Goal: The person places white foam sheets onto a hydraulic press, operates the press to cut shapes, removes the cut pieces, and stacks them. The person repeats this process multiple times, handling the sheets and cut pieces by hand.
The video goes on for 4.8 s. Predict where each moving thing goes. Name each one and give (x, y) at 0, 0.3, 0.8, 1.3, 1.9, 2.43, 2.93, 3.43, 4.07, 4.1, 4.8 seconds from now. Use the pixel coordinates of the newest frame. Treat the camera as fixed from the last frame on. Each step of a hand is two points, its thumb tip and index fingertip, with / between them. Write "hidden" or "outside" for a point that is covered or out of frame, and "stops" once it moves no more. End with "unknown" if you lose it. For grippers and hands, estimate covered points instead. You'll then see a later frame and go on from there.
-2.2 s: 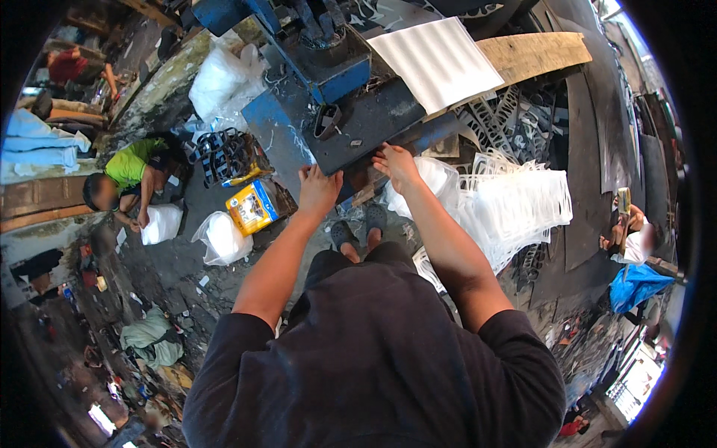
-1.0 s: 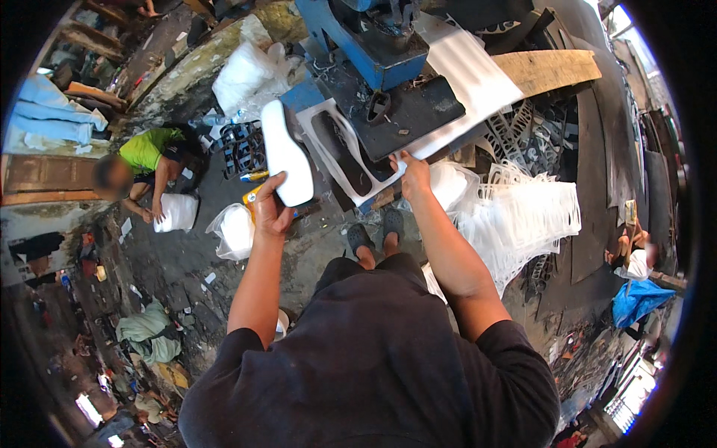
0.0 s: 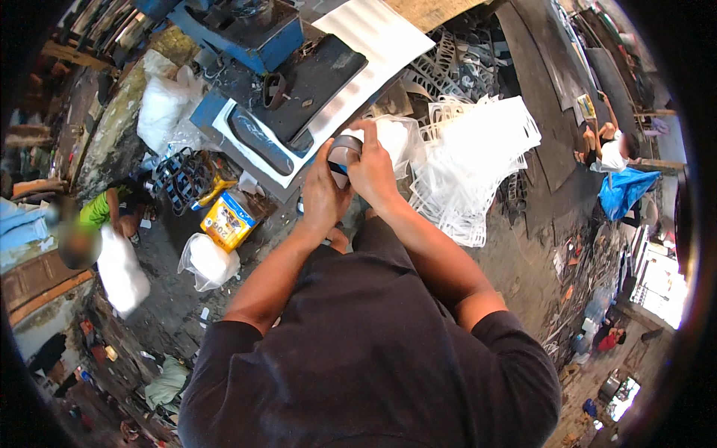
white foam sheet: (336, 106) (336, 106) (336, 106) (336, 106) (347, 103) (316, 140) (315, 141) (312, 146) (310, 146) (312, 146) (327, 136)
blue sole-shaped cutting die: (344, 155) (374, 161) (345, 188) (370, 149) (431, 116) (382, 111) (251, 156) (253, 136) (258, 146) (264, 144) hidden
white foam sole cutout: (338, 170) (366, 155) (390, 141) (377, 145) stops
left hand: (354, 181)/(325, 143) (385, 182)/(361, 143) (368, 194)/(335, 174) (394, 150)/(355, 139) (320, 125)/(315, 136) (269, 161)/(268, 165) (257, 153)/(260, 147) (262, 157)/(260, 151) (255, 158)/(257, 154) (257, 158)/(258, 154) (272, 124)/(270, 120)
right hand: (349, 151)/(357, 124) (383, 152)/(377, 142) (405, 137)/(411, 119) (398, 145)/(382, 158) (440, 98)/(426, 97) (386, 136)/(389, 100) (270, 181)/(265, 154) (271, 168)/(264, 145) (282, 173)/(287, 151) (294, 167)/(302, 151) (353, 112)/(353, 114)

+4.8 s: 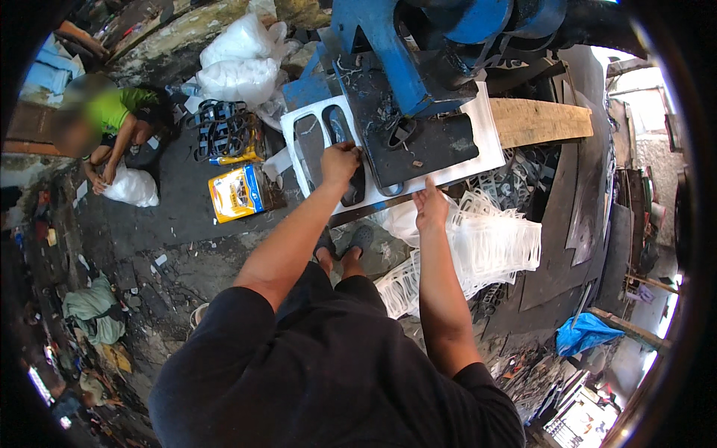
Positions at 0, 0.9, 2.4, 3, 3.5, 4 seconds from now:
white foam sheet: (398, 188) (396, 193) (399, 188) (477, 109) (489, 108) (489, 108)
dark press lever: (605, 25) (605, 25) (605, 25) (605, 25) (623, 39) hidden
left hand: (355, 145)/(353, 139) (343, 98)/(343, 96) (341, 126)/(349, 132) (341, 82)/(368, 94) unknown
right hand: (428, 180)/(425, 181) (404, 192)/(404, 194) (407, 192)/(401, 194) (424, 173)/(420, 168) unknown

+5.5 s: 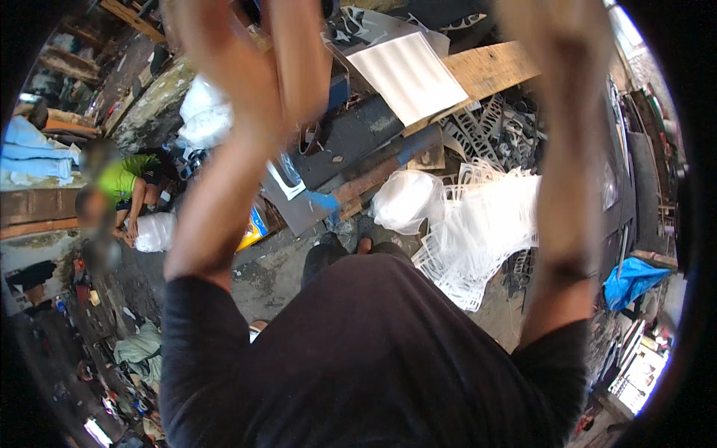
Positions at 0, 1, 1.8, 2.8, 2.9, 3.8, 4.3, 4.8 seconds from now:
white foam sheet: (406, 78) (354, 170) (336, 188) (277, 213) (277, 213) (320, 198) stops
blue sole-shaped cutting die: hidden (327, 194) (252, 204) (289, 228) (287, 236) (270, 217) (269, 186) (266, 182)
white foam sole cutout: hidden (331, 195) hidden (306, 220) (297, 227) (290, 189) (288, 172) (289, 168)
left hand: (340, 27)/(315, 9) (297, 188)/(288, 183) (242, 192)/(264, 195) (250, 204)/(268, 215) (258, 200)/(273, 214) (283, 195)/(288, 192) stops

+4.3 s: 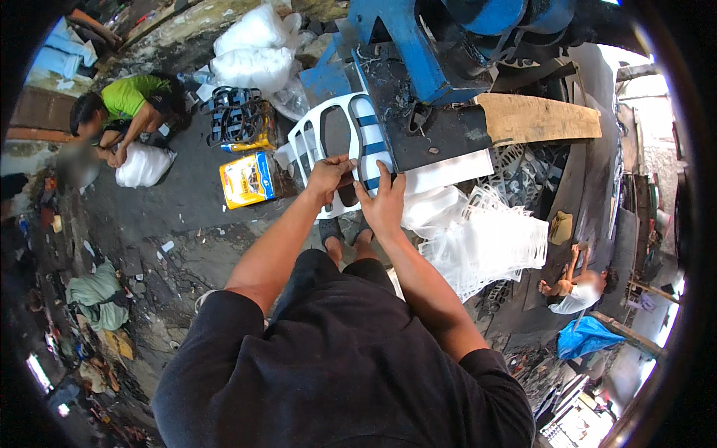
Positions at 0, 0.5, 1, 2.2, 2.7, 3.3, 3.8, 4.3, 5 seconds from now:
white foam sheet: (409, 179) (410, 177) (410, 180) (385, 161) (381, 149) (383, 166) (392, 171) (485, 92) (607, 172)
left hand: (352, 162)/(355, 160) (352, 161)/(353, 159) (355, 157)/(354, 156) (358, 87)/(360, 83) (360, 91)/(368, 83) (369, 103)/(370, 112) (357, 83)/(376, 100) (340, 73)/(351, 83) unknown
right hand: (360, 186)/(382, 164) (360, 182)/(382, 162) (402, 190)/(417, 190) (419, 177)/(416, 176) (427, 178)/(424, 177) (424, 180)/(419, 180) (424, 173)/(419, 174) (445, 165)/(442, 162) unknown

